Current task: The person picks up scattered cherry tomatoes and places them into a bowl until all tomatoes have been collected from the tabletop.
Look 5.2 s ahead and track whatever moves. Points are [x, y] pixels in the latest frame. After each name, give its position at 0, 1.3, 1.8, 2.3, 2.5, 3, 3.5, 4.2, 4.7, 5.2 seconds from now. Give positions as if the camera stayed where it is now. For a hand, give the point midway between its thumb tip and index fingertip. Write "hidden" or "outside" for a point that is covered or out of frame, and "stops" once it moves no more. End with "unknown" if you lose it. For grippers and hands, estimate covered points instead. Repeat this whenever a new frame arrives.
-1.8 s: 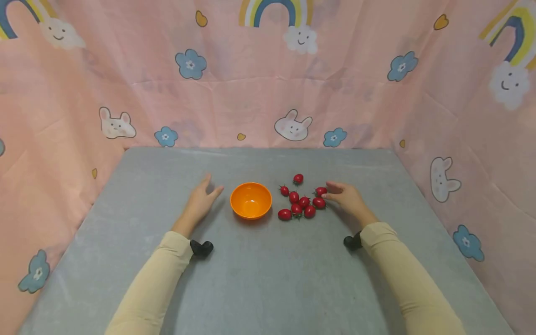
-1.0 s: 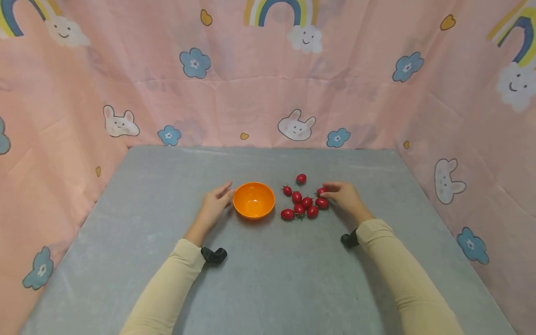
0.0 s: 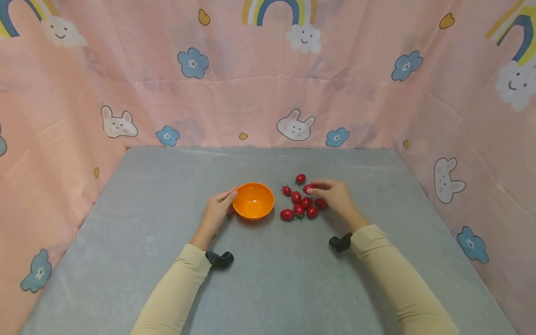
red cherry tomato: [308, 189] [267, 189] [255, 195] [249, 199] [247, 201] [244, 206] [245, 206] [248, 211] stops
right hand: [316, 186] [273, 187] [262, 193] [256, 199] [254, 200] [251, 204] [251, 205] [260, 194] [299, 191] [321, 191]

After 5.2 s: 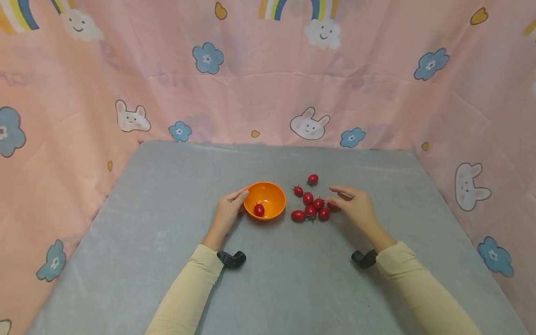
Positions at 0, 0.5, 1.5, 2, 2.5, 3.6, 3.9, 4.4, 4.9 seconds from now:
red cherry tomato: [333, 206] [333, 206] [334, 205] [334, 200] [324, 192] [292, 190] [283, 190] [272, 189] [264, 189]
right hand: [335, 193] [342, 194] [342, 201] [340, 199] [332, 191] [298, 187] [290, 188] [280, 187] [271, 187]

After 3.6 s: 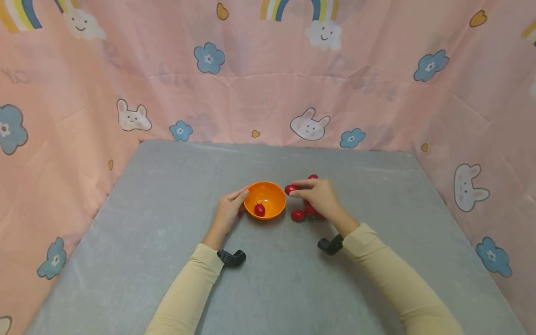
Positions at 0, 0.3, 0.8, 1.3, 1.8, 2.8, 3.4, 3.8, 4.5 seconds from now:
red cherry tomato: [291, 190] [283, 190] [272, 189] [264, 189] [260, 194] [257, 199] stops
right hand: [298, 187] [290, 188] [280, 187] [271, 187] [267, 193] [263, 198] [262, 197] [269, 190] [311, 185]

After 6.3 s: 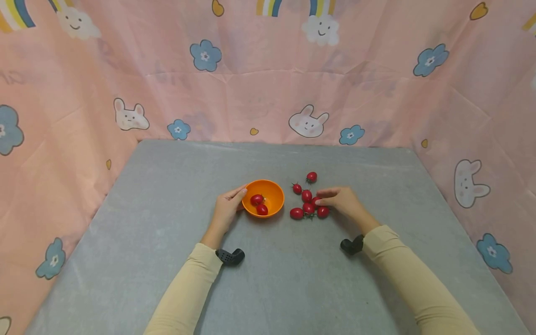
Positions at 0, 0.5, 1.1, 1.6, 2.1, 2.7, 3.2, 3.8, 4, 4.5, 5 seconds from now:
red cherry tomato: [317, 201] [317, 201] [315, 193] [303, 192] [290, 189] [277, 189] [267, 190] [260, 194] [260, 196] [260, 200] [260, 202]
right hand: [323, 197] [324, 197] [323, 188] [311, 186] [299, 184] [285, 183] [277, 185] [268, 189] [266, 191] [264, 196] [262, 197]

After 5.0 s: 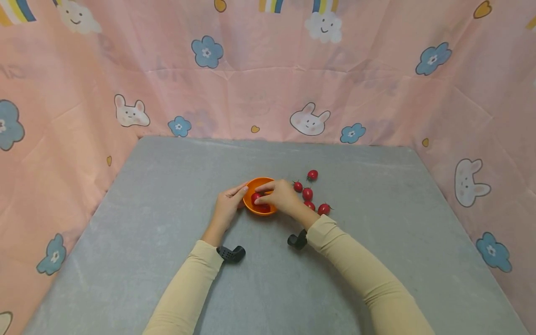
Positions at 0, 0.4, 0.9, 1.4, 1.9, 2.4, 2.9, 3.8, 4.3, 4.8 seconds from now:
right hand: [263, 195] [262, 197] [278, 179] [300, 172] [313, 167] [321, 167] [323, 168] [320, 172] [318, 170] [310, 171]

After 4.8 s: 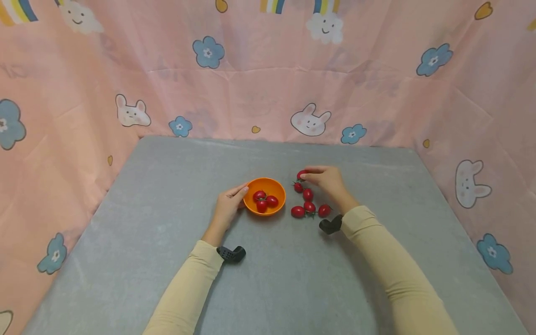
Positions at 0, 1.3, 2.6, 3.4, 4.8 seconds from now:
red cherry tomato: [302, 175] [276, 179] [256, 191] [251, 196] [251, 198]
right hand: [310, 172] [283, 176] [262, 190] [260, 191] [316, 185]

